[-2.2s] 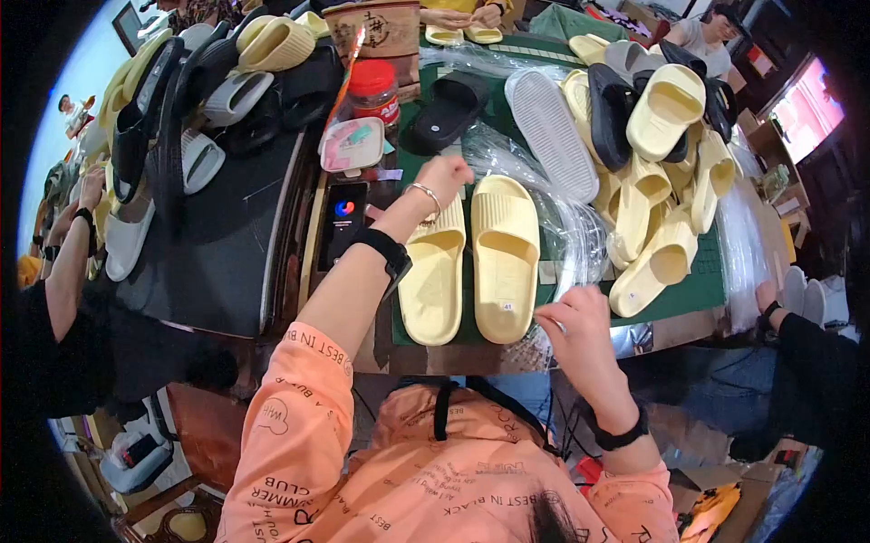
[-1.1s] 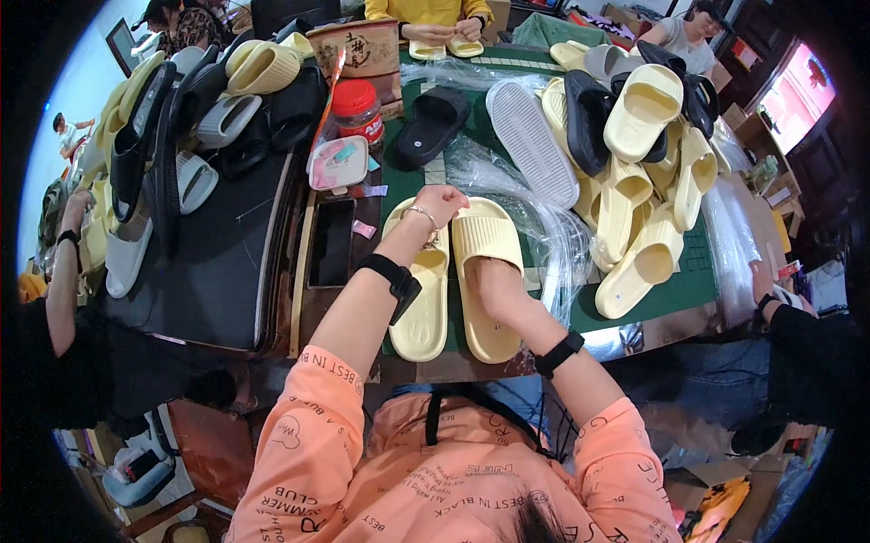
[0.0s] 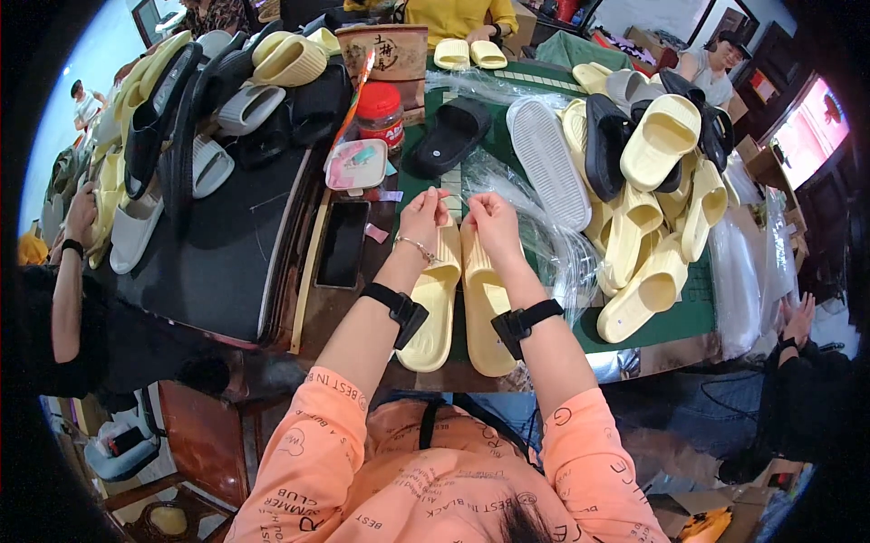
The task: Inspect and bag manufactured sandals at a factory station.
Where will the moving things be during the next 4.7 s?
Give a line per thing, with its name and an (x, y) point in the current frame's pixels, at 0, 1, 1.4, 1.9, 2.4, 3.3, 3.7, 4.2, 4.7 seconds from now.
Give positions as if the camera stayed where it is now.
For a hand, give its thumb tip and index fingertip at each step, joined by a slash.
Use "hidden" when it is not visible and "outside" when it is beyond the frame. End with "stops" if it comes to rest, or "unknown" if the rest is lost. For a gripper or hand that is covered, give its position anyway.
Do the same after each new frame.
left hand: (434, 189)/(446, 193) (443, 199)/(454, 198) (445, 200)/(455, 200) (454, 204)/(457, 203) (455, 207)/(459, 208) (452, 208)/(453, 207) stops
right hand: (469, 202)/(468, 204) (460, 215)/(461, 215) (459, 215)/(461, 217) (460, 212)/(461, 214) (463, 213)/(462, 216) (462, 213)/(460, 217) stops

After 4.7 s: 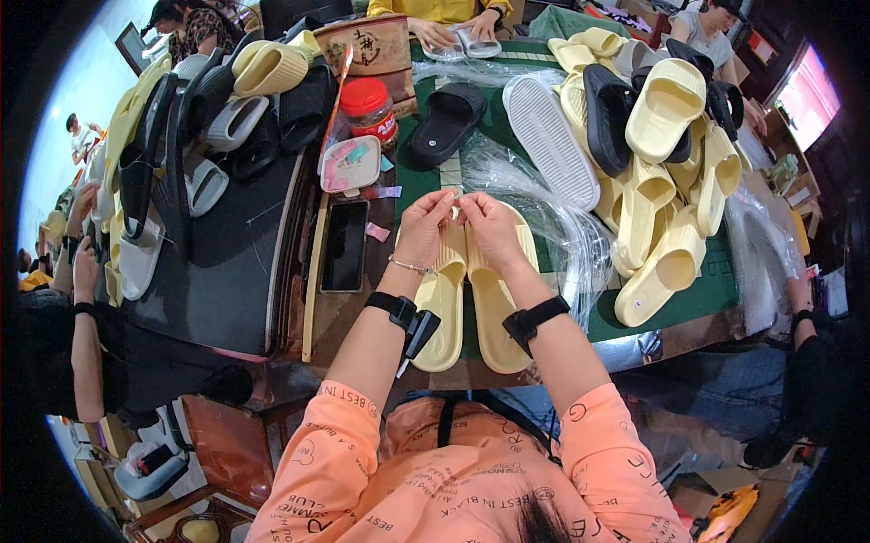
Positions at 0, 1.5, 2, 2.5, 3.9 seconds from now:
left hand: (448, 197)/(452, 193) (451, 199)/(458, 194) (452, 198)/(459, 192) (422, 193)/(418, 165) (139, 196)/(147, 208)
right hand: (462, 201)/(455, 207) (460, 203)/(459, 208) (492, 214)/(495, 212) (439, 290)/(455, 271) (707, 101)/(711, 88)

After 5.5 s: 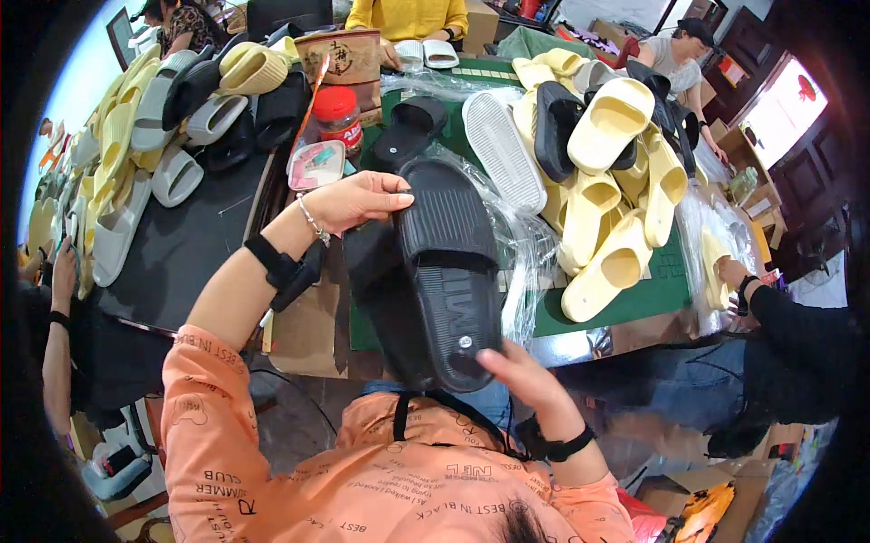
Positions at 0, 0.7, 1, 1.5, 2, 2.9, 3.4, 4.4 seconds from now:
thin clear plastic loop tie: hidden hidden hidden (520, 338) (507, 326) (411, 321) (382, 270) (454, 285)
left hand: (409, 201)/(412, 206) (373, 285)/(375, 245) (375, 277)/(390, 230) (501, 353)/(505, 340) (508, 333)/(509, 343) (390, 329)/(390, 324) (369, 211)/(370, 211) (393, 221)/(390, 222)
right hand: (471, 358)/(470, 335) (483, 339)/(493, 323) (532, 327)/(543, 337) (531, 332)/(536, 345) (515, 318)/(508, 320) (434, 338)/(430, 323) (409, 301)/(398, 313) (489, 333)/(479, 306)

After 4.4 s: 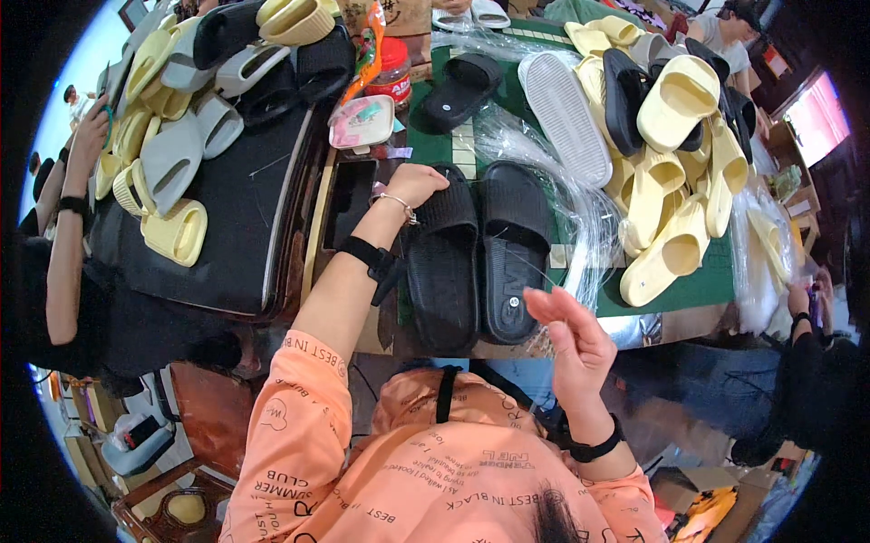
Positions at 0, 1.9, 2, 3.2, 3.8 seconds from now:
thin clear plastic loop tie: (517, 258) (491, 201) (491, 201) (476, 164) (477, 157)
left hand: (445, 184)/(441, 185) (492, 167)/(490, 168) (493, 168)/(491, 169) (463, 151)/(465, 153) (467, 151)/(472, 151)
right hand: (562, 319)/(552, 287) (497, 223)/(497, 226) (497, 223)/(497, 226) (489, 159)/(490, 163) (484, 162)/(485, 164)

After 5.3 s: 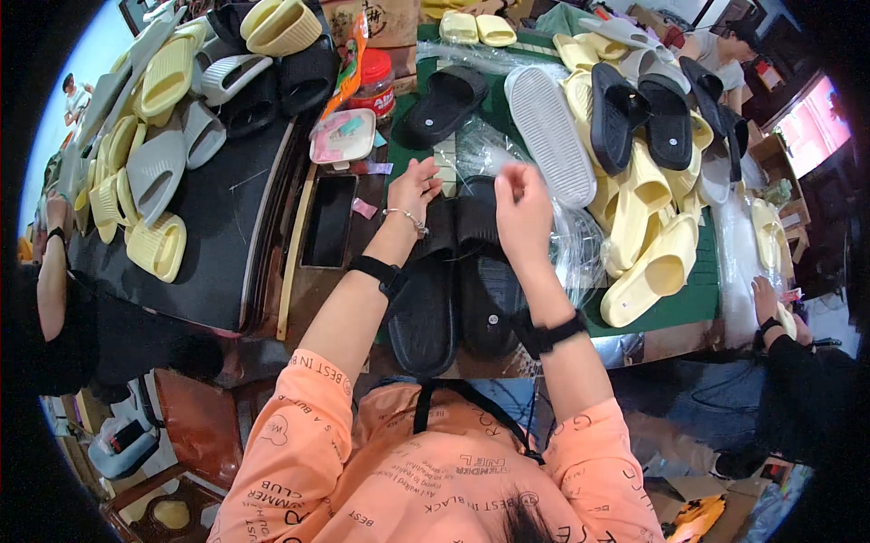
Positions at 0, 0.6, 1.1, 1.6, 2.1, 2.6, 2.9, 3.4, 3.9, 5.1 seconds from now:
black slide sandal with size sticker: (487, 269) (545, 240) (723, 277) hidden hidden hidden hidden hidden (706, 333) (706, 333)
black slide sandal: (423, 291) (424, 233) (699, 295) hidden hidden hidden hidden hidden (677, 312) (677, 312)
light gray slide sandal: hidden hidden hidden hidden (146, 53) (156, 45) (150, 55) (129, 49) (446, 208) (445, 277)
light gray slide sandal with size sticker: hidden hidden hidden hidden (105, 104) (108, 112) (101, 120) (71, 127) (541, 295) (501, 276)
left hand: (415, 158)/(433, 160) (347, 105)/(380, 101) (194, 172)/(186, 171) (165, 110)/(145, 131) (148, 59)/(124, 68) (148, 67)/(130, 70) (133, 87)/(129, 81) (104, 110)/(90, 107) (458, 280)/(454, 245) (433, 296)/(415, 243)
right hand: (498, 184)/(503, 177) (459, 265)/(475, 253) (738, 278)/(738, 274) (721, 303)/(727, 299) (708, 329)/(714, 325) unknown

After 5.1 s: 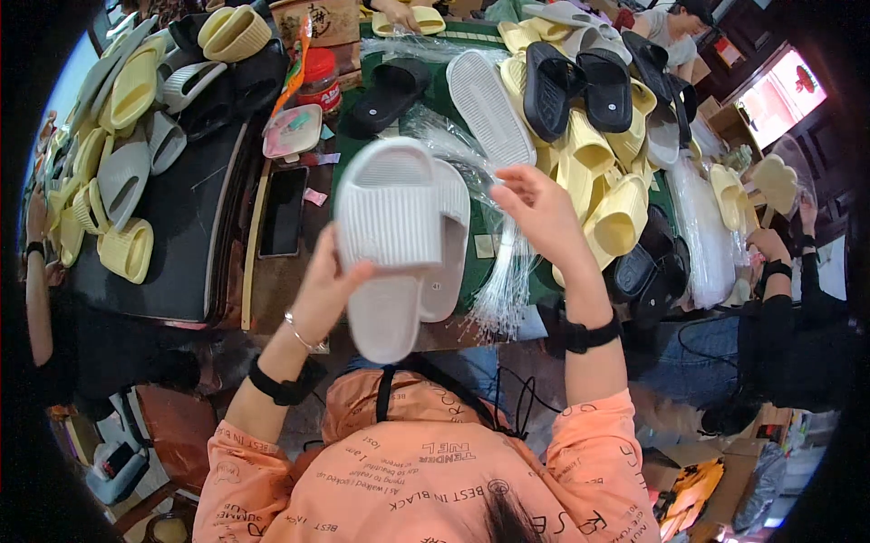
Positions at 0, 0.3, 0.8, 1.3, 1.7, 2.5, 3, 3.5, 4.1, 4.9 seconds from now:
light gray slide sandal: (387, 247) (365, 248) (366, 253) (375, 270) (367, 270) stops
thin clear plastic loop tie: hidden hidden (534, 261) (577, 235) (517, 276) (533, 243) (389, 292) (374, 248) (417, 206) (425, 210)
left hand: (377, 266)/(359, 219) (351, 221)/(336, 205) (426, 230)/(431, 174) (426, 228)/(420, 188) (488, 310)/(489, 311) (346, 347)/(348, 353) (361, 219)/(368, 212) (381, 207)/(371, 213) (403, 163)/(403, 165) (428, 187)/(423, 189)
right hand: (502, 197)/(503, 197) (552, 258)/(554, 268) (532, 259)/(536, 274) (586, 227)/(577, 241) (540, 251)/(529, 263) (527, 246)/(532, 229) (392, 296)/(390, 309) (360, 246)/(361, 252) (439, 238)/(435, 240) (424, 220)/(425, 219)

